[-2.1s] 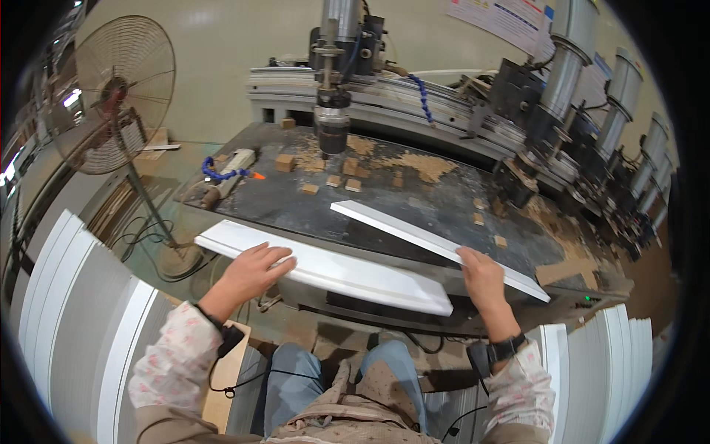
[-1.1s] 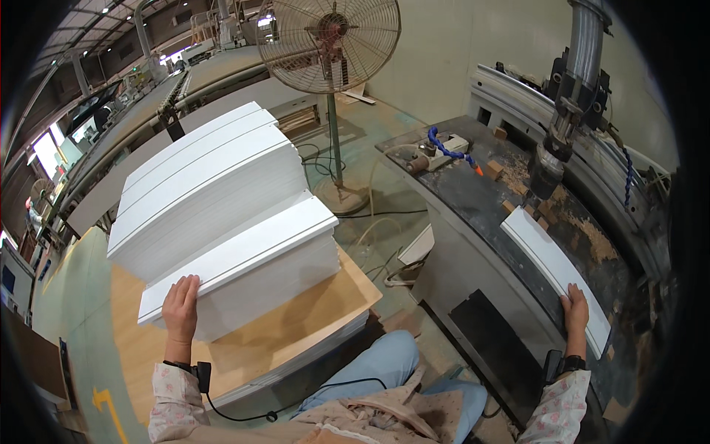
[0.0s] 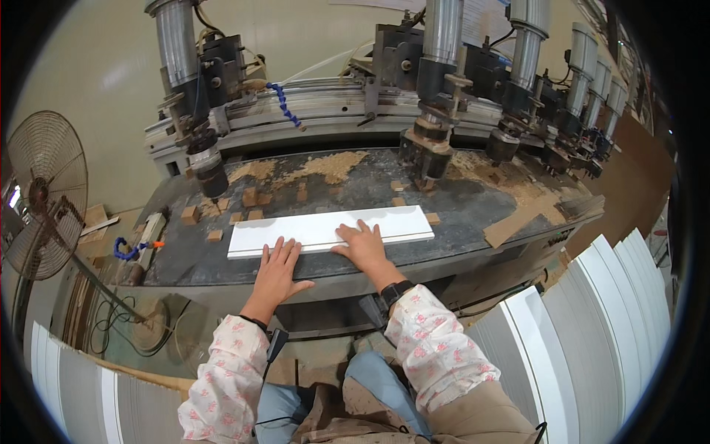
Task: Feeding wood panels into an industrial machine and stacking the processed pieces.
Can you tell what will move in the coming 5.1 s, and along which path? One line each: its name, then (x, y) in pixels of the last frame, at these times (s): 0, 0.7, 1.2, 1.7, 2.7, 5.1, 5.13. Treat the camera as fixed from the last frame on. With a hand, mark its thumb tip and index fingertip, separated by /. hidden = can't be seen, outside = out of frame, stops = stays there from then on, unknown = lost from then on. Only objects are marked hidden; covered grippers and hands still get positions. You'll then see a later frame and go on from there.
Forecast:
white grooved wood panel: (331, 230) (323, 234) (292, 263) (173, 352) (122, 443) (106, 418) (106, 418)
white grooved wood panel: (548, 364) (554, 367) (510, 338) (342, 252) (322, 225) (271, 284) (259, 289)
white grooved wood panel: hidden hidden (528, 358) (528, 358) hidden (422, 300) (405, 292)
left hand: (313, 285)/(301, 246) (324, 279)/(309, 238) (300, 280)/(299, 271) (168, 367)/(171, 354) outside (250, 301)/(256, 287) (242, 306)/(249, 291)
right hand: (338, 250)/(343, 230) (533, 405)/(561, 366) (514, 387)/(519, 362) (356, 268)/(349, 255) (344, 237)/(340, 222) (447, 329)/(438, 309) (435, 312)/(425, 295)

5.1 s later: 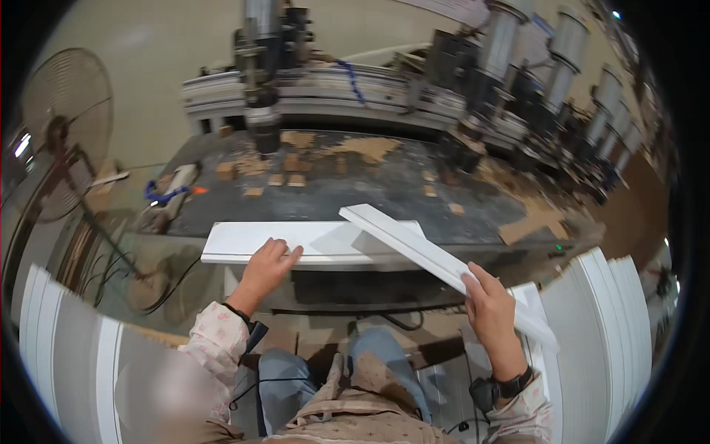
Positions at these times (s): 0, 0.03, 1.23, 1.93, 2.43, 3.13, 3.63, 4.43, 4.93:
white grooved wood panel: (314, 243) (303, 246) (106, 413) (110, 350) (110, 350) (110, 350) (110, 350) (110, 350) hidden
white grooved wood panel: (455, 269) (443, 259) (344, 202) (342, 205) (374, 204) (370, 205) (301, 247) (122, 385) (102, 409)
white grooved wood panel: (541, 361) (541, 361) (541, 361) (541, 361) (541, 361) (546, 364) (418, 250) (341, 203) (342, 205)
left hand: (281, 261)/(290, 248) (272, 265)/(283, 250) outside (178, 362)/(158, 347) (350, 253)/(343, 212) (356, 250)/(347, 210) (290, 267)/(299, 254) outside/(116, 433) outside/(105, 441)
right hand: (470, 299)/(466, 279) (462, 283)/(456, 265) (364, 214)/(361, 199) (340, 220)/(345, 204) (365, 226)/(370, 209) (523, 412)/(546, 387) (457, 275)/(450, 259) (367, 218)/(361, 205) (370, 214)/(366, 200)

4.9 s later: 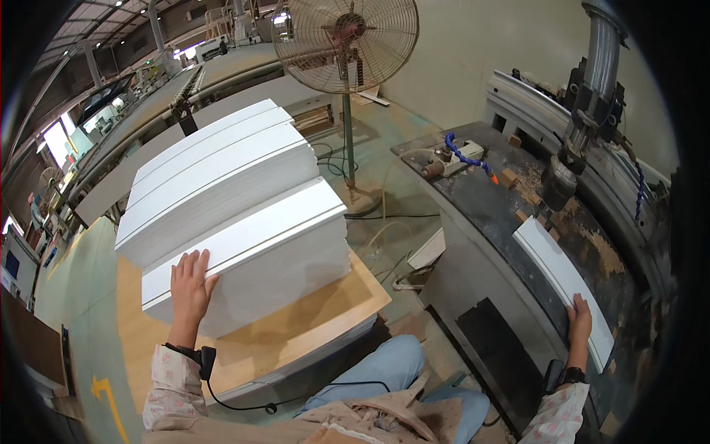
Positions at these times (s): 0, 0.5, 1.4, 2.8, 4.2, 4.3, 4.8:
white grooved wood panel: (242, 239) (261, 245) (261, 245) hidden hidden hidden hidden
white grooved wood panel: (569, 285) (571, 285) (587, 304) (277, 235) (318, 210) stops
white grooved wood panel: hidden hidden hidden (571, 283) (584, 304) stops
left hand: (218, 280)/(204, 253) (412, 298)/(426, 281) (540, 322)/(562, 285) (199, 266)/(206, 255) (539, 324)/(565, 292) (538, 329)/(563, 294) (543, 326)/(565, 289)
right hand: (570, 309)/(576, 296) (555, 300)/(566, 291) unknown

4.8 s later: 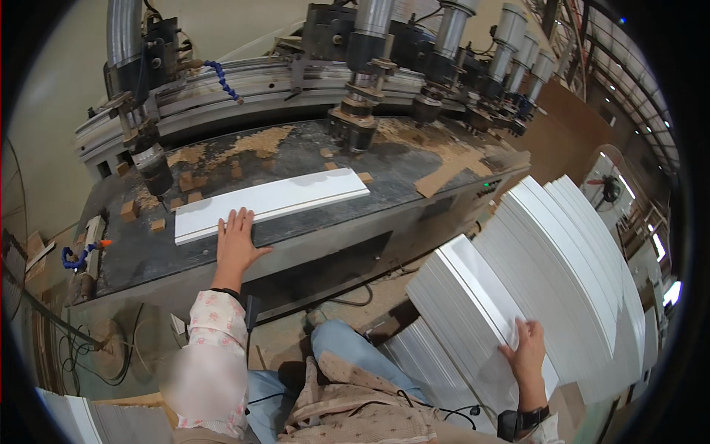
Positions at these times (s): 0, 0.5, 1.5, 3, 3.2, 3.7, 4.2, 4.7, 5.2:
white grooved wood panel: (272, 202) (253, 232) outside hidden hidden hidden hidden hidden hidden
white grooved wood panel: (499, 305) (441, 282) (250, 203) (262, 200) (249, 205) (275, 201) (262, 224) (148, 369) hidden
white grooved wood panel: hidden (477, 277) hidden hidden hidden (497, 307) (437, 287) (288, 220) (249, 205)
left hand: (271, 251)/(249, 212) (242, 257)/(240, 246) unknown
right hand: (506, 351)/(519, 320) (468, 313)/(462, 295) (280, 213)/(274, 200) (291, 209)/(289, 193) (312, 216)/(308, 195) (490, 352)/(505, 322) (453, 314)/(448, 297) (291, 227)/(280, 219) (256, 221)/(248, 210)

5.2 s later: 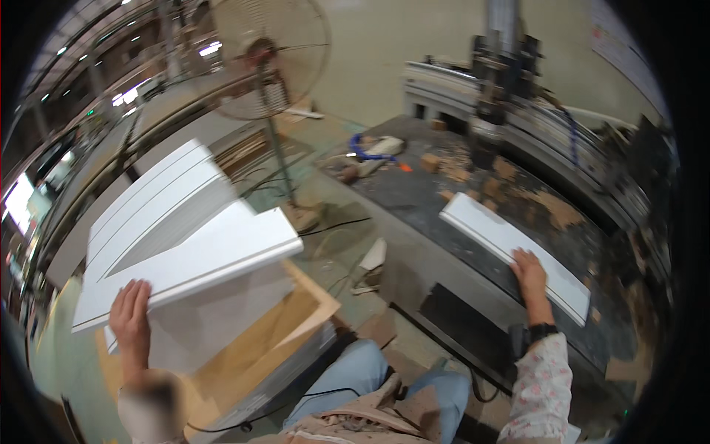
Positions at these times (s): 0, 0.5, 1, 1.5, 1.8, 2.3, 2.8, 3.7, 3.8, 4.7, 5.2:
white grooved wood panel: (189, 266) (148, 270) (372, 251) (372, 251) (372, 251) (372, 251) (372, 251) hidden hidden hidden hidden
white grooved wood panel: (519, 251) (519, 252) (519, 252) (538, 268) (539, 268) (526, 269) (438, 278) (170, 267) (167, 265) (212, 236) (212, 236)
white grooved wood panel: outside outside outside outside outside outside (556, 301) (515, 253) (514, 254) (554, 266) (548, 264)
left hand: (139, 301)/(142, 285) (172, 302)/(160, 277) (356, 299)/(364, 283) (497, 301)/(512, 258) (497, 295)/(514, 252) (486, 287)/(501, 260) (388, 270)/(411, 264) (151, 315)/(142, 291) (154, 311)/(140, 286) (497, 296)/(514, 264) (498, 297)/(513, 256)
right hand: (513, 267)/(515, 253) (517, 266)/(521, 251) (499, 260)/(508, 248) (523, 286)/(531, 272) (531, 408)/(561, 379) outside (550, 316)/(548, 300) (524, 271)/(527, 256) (523, 272)/(526, 257) (522, 279)/(532, 265) outside

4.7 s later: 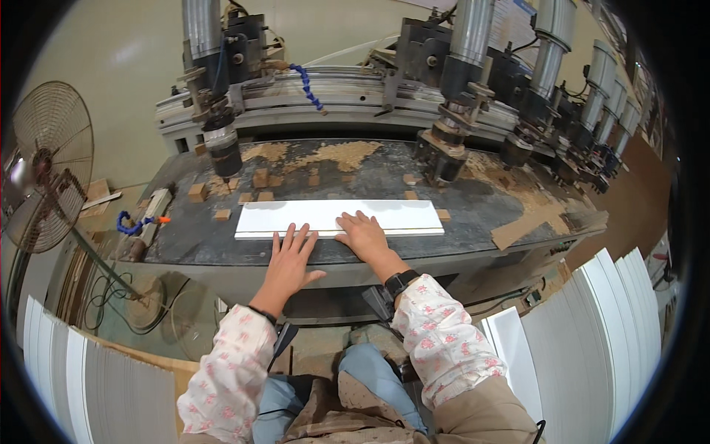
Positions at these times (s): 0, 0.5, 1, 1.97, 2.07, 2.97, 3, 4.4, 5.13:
white grooved wood panel: (338, 218) (334, 218) (304, 252) (73, 405) (75, 413) hidden hidden hidden (68, 393)
white grooved wood panel: (519, 364) (523, 377) (494, 333) (316, 217) (318, 217) (277, 217) (280, 217) (349, 222) (269, 278)
white grooved wood panel: hidden hidden (509, 394) hidden hidden hidden hidden (494, 392) (384, 233)
left hand: (320, 270)/(315, 233) (325, 268)/(314, 225) (290, 269)/(296, 261) unknown
right hand: (337, 237)/(340, 219) (495, 398)/(513, 366) (507, 356)/(506, 335) (318, 233)/(314, 219) (321, 230)/(316, 216) (317, 217)/(320, 211) (318, 217)/(322, 210) (486, 418)/(489, 392) (415, 254)/(378, 232)

